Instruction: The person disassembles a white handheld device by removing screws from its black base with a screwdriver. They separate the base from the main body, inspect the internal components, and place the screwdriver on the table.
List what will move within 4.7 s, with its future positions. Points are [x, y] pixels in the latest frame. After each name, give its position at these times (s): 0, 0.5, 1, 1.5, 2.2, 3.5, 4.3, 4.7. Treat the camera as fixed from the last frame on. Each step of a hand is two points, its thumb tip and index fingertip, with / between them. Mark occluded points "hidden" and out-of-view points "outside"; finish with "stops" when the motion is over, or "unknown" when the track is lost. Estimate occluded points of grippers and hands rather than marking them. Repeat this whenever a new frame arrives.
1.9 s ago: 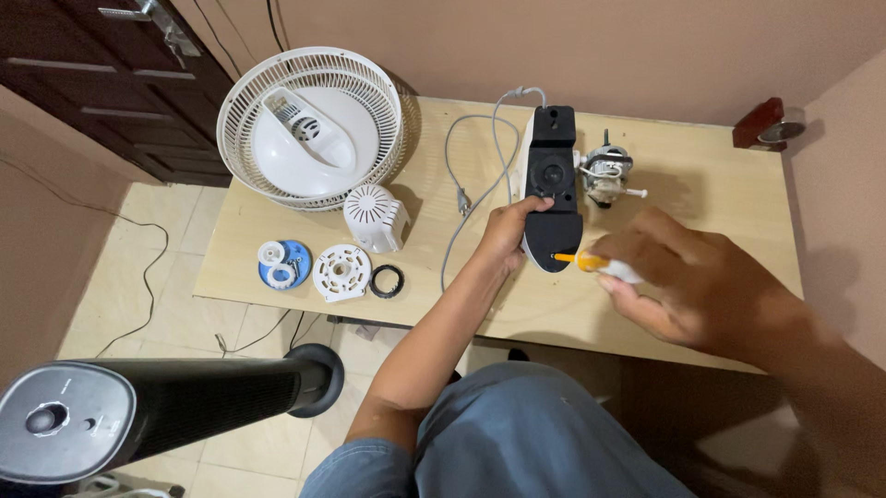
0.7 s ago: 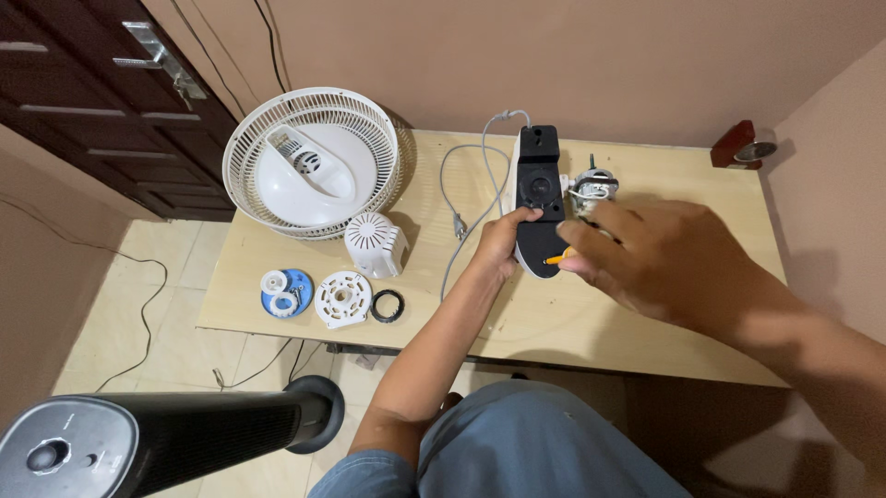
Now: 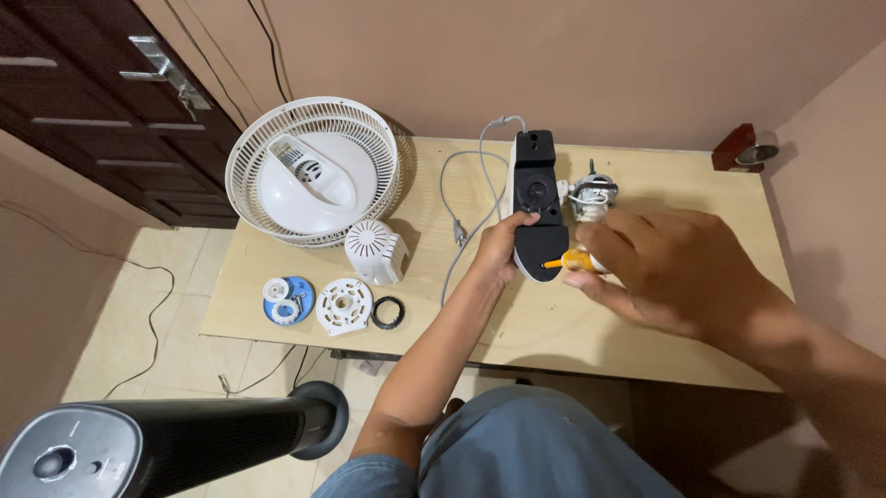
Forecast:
orange and white screwdriver: [576, 260] [584, 278] [588, 285] [559, 295] [568, 302] [569, 288] [567, 282] [557, 283]
right hand: [574, 275]/[589, 234] [588, 310]/[594, 271] [599, 325]/[598, 279] [586, 329]/[569, 279] [604, 354]/[586, 306] [599, 328]/[582, 264] [577, 310]/[583, 272] [601, 322]/[566, 288]

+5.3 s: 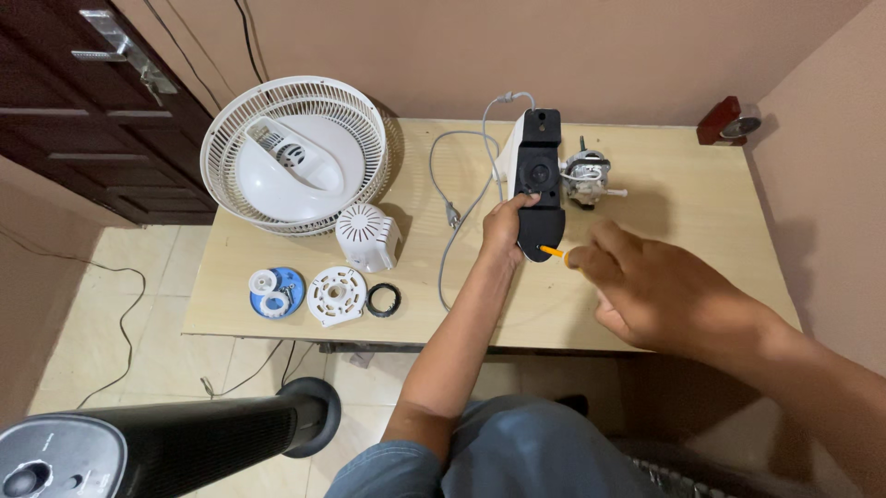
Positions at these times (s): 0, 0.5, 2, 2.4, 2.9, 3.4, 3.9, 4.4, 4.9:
orange and white screwdriver: [569, 257] [569, 254] [572, 259] [564, 260] [573, 252] [562, 259] [574, 249] [580, 250] [595, 239]
left hand: [534, 198]/[532, 199] [534, 198]/[533, 198] [532, 199]/[531, 199] [529, 199]/[531, 198] [533, 225]/[537, 209] stops
right hand: [607, 299]/[583, 259] [601, 285]/[589, 237] [576, 288]/[591, 249] [591, 296]/[571, 257] [582, 280]/[594, 239] [581, 289]/[561, 250] [575, 275]/[603, 242] [600, 276]/[582, 239] [592, 271]/[590, 247]

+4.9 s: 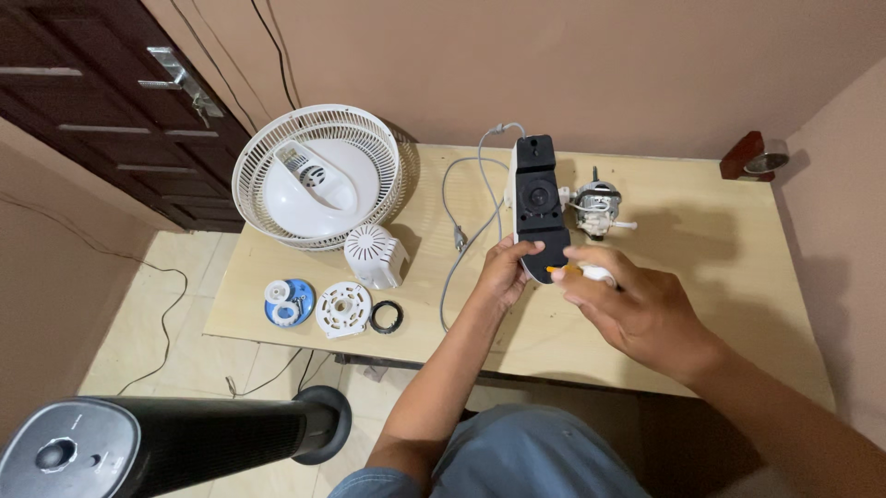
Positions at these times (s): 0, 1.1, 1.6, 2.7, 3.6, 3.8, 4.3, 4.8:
right hand: [572, 303]/[565, 279] [612, 316]/[581, 274] [584, 298]/[616, 267] [568, 299]/[566, 269] [571, 312]/[574, 267] [560, 309]/[579, 272] [592, 310]/[558, 279] [560, 308]/[595, 266]

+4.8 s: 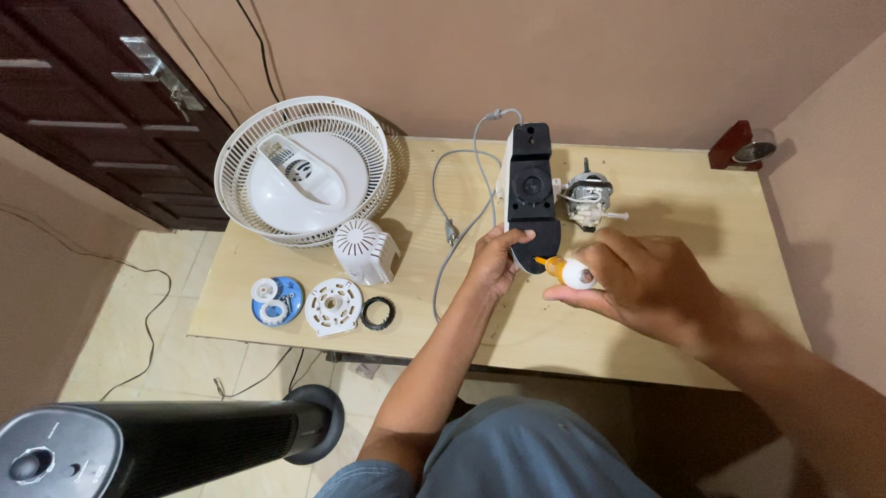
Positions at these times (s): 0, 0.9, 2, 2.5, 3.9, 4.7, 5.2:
orange and white screwdriver: [559, 267] [557, 261] [564, 261] [572, 259] [576, 288] [562, 278] [572, 271]
right hand: [554, 299]/[588, 257] [559, 292]/[573, 245] [572, 289]/[568, 242] [573, 278]/[593, 236] [600, 327]/[574, 289] [587, 308]/[553, 265] [599, 302]/[579, 256]

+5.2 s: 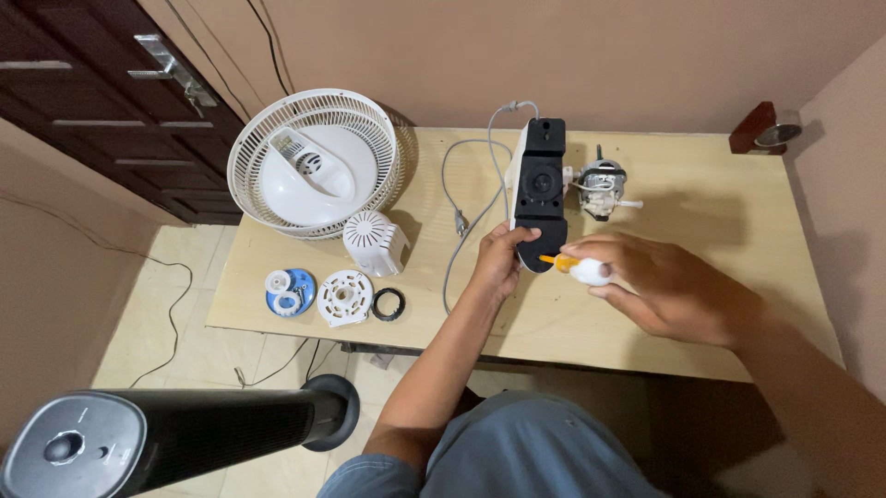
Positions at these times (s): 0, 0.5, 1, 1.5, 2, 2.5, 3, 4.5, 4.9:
orange and white screwdriver: [570, 264] [662, 222] [600, 262] [565, 237] [554, 233] [564, 233] [553, 277] [481, 348] [485, 365]
white fan body with black base: [540, 192] [530, 217] [528, 231] [522, 233] [518, 233] [518, 233] [507, 231] stops
left hand: [536, 234]/[537, 218] [520, 260]/[521, 232] [510, 278]/[513, 247] [506, 280]/[505, 247] [515, 281]/[495, 245] [518, 284]/[493, 243] [486, 247]/[470, 225] [356, 318]/[348, 308] [398, 298]/[400, 300]
right hand: [598, 296]/[577, 249] [740, 244]/[735, 222] [622, 297]/[616, 280] [555, 269]/[555, 244] [543, 267]/[545, 238] [554, 269]/[557, 240] [562, 292]/[552, 291] [489, 358]/[477, 362] [491, 377]/[481, 379]

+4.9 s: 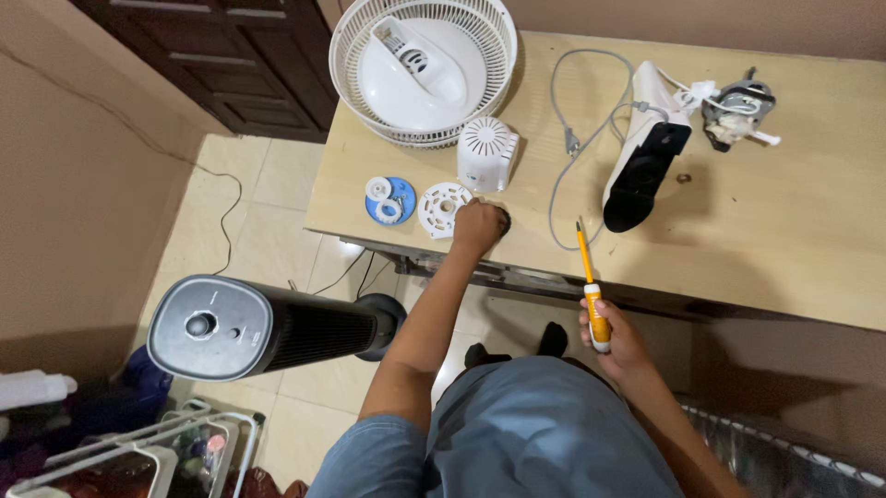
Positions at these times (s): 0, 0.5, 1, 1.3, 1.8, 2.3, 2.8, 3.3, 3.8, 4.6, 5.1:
orange and white screwdriver: [592, 292] [602, 296] [600, 295] [603, 296] [611, 293] [627, 294] [636, 296] [634, 299] [639, 294] [633, 268] [628, 258]
small metal screw: hidden hidden hidden hidden [586, 224] [608, 220] [611, 219] [608, 219] [623, 210] [634, 199] [632, 192]
left hand: [497, 220]/[498, 223] [487, 212]/[484, 216] [482, 213]/[479, 216] [488, 213]/[488, 212] [570, 216]/[572, 214] [600, 215]/[607, 213] [605, 215]/[616, 214] [602, 218]/[612, 216] [621, 225]/[634, 222] [621, 210]/[600, 173] [613, 206]/[596, 171]
right hand: [601, 304]/[585, 305] [611, 310]/[595, 310] [609, 308]/[593, 308] [614, 311]/[598, 311] [619, 307]/[605, 307] [635, 307]/[620, 306] [643, 311]/[631, 312] [643, 315]/[629, 315] [646, 311]/[634, 308] [635, 282]/[625, 281] [630, 270]/[620, 270]

